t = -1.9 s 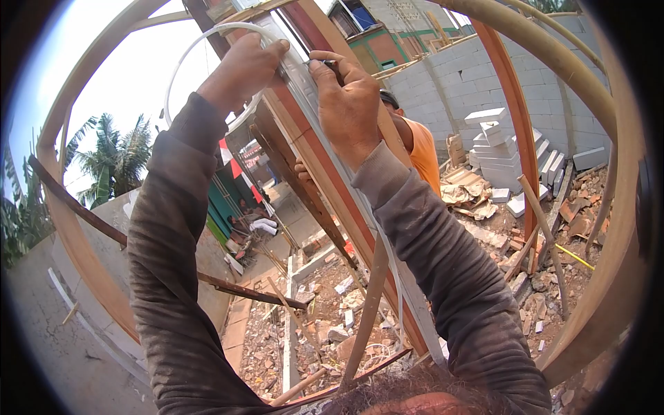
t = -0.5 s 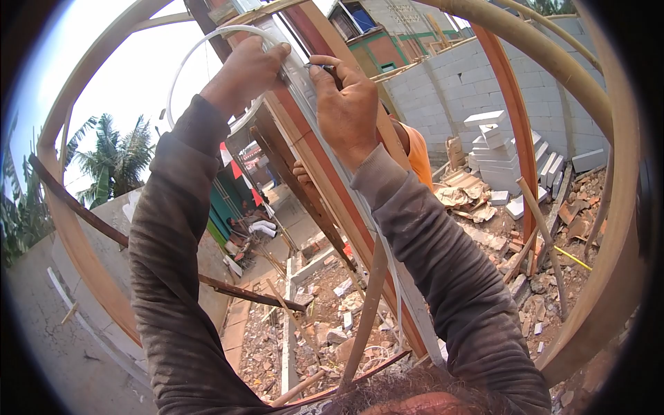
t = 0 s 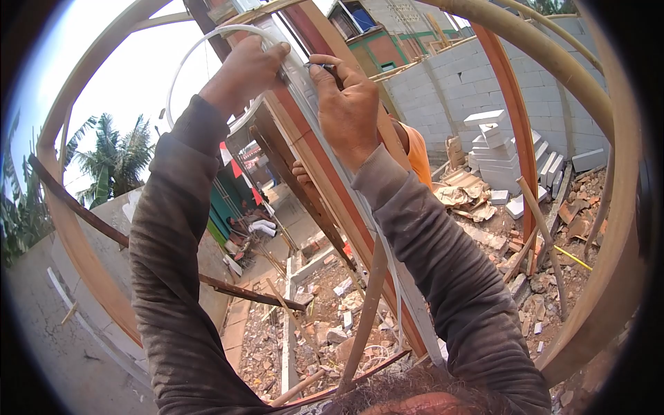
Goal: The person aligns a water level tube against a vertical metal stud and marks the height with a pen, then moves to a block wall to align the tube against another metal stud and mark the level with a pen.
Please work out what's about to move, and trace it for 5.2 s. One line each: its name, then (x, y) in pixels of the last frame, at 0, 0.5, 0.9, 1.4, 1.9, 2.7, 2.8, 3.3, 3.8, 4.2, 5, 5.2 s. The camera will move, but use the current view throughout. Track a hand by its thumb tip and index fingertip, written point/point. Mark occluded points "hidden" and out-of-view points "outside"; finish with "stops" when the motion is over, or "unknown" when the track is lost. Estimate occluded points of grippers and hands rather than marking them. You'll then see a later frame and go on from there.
left hand: (283, 81)/(284, 45) (285, 59)/(284, 48) (288, 49)/(280, 55) (290, 47)/(279, 56) (287, 46)/(280, 57) (286, 44)/(283, 58) (287, 44)/(282, 58) (286, 49)/(277, 59) (286, 52)/(277, 57) (290, 75)/(284, 53) (283, 60)/(286, 58) (283, 52)/(280, 57)

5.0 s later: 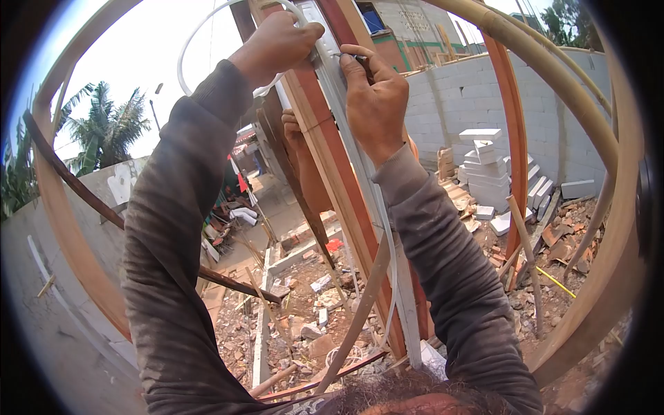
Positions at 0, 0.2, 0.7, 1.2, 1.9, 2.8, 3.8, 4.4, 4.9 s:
clear water level tube: (327, 56) (327, 54) (330, 53) (332, 53) (332, 54) (328, 56) (409, 363) hidden hidden
small blue and black pen: (355, 56) (359, 57) (359, 58) (358, 58) (352, 59) (393, 72) hidden hidden hidden
left hand: (316, 44)/(319, 43) (318, 36)/(311, 41) (296, 58)/(289, 59) (297, 54)/(291, 55) (292, 54)/(289, 53) (295, 58)/(288, 57) (329, 210)/(333, 237) unknown
right hand: (349, 58)/(344, 56) (349, 58)/(348, 54) (349, 59)/(346, 56) (351, 60)/(347, 55) (346, 61)/(343, 55) (382, 71)/(377, 59) (483, 300)/(471, 269) unknown

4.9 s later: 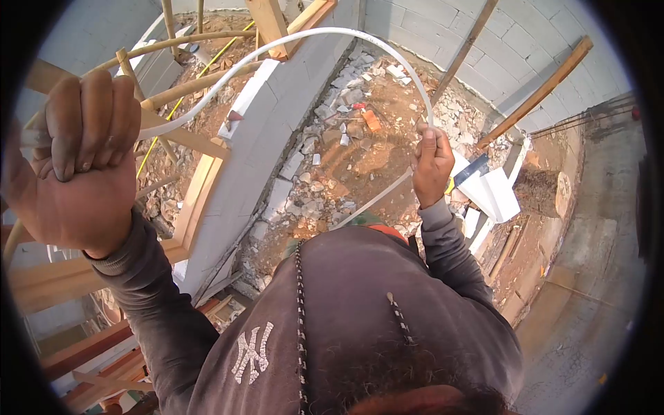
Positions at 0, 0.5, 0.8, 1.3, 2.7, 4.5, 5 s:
clear water level tube: (392, 51) outside outside outside hidden hidden hidden
right hand: (429, 133)/(418, 128) (504, 6)/(499, 5) (453, 3)/(448, 4) outside/(385, 3) unknown

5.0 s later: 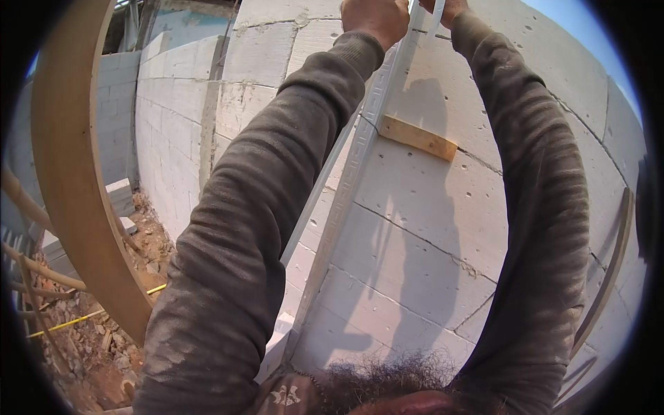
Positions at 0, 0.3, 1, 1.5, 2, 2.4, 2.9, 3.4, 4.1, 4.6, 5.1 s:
clear water level tube: (345, 133) (398, 15) (368, 108) (369, 117) (369, 119) (367, 116) (360, 102) (367, 98) (359, 92) (310, 141) (269, 188)
left hand: outside/(392, 1) (393, 36)/(382, 29) (391, 37)/(384, 38) (393, 37)/(383, 41) (390, 38)/(382, 34) (386, 37)/(389, 16) (383, 31)/(391, 11) (391, 31)/(398, 8) (385, 30)/(386, 36) (339, 25)/(340, 16) (357, 21)/(360, 17)
right hand: outside outside outside (389, 22)/(378, 13) outside outside outside outside (488, 61)/(488, 52) (549, 125)/(552, 110) (533, 106)/(537, 96)

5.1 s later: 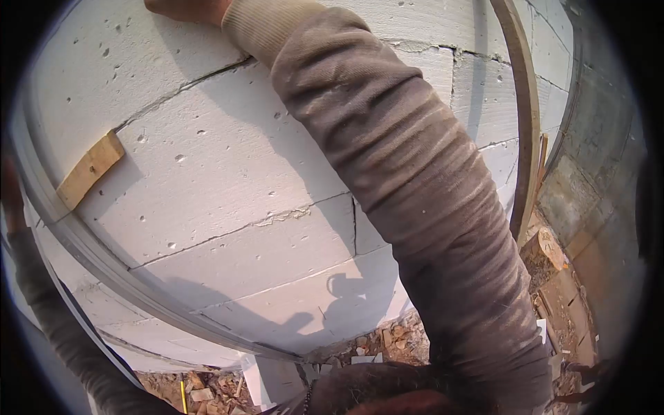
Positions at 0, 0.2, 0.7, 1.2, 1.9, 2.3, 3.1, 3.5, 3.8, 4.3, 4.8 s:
clear water level tube: (95, 332) (45, 219) (36, 206) (42, 196) (39, 195) (42, 198) (62, 169) (42, 191) (34, 204) hidden hidden

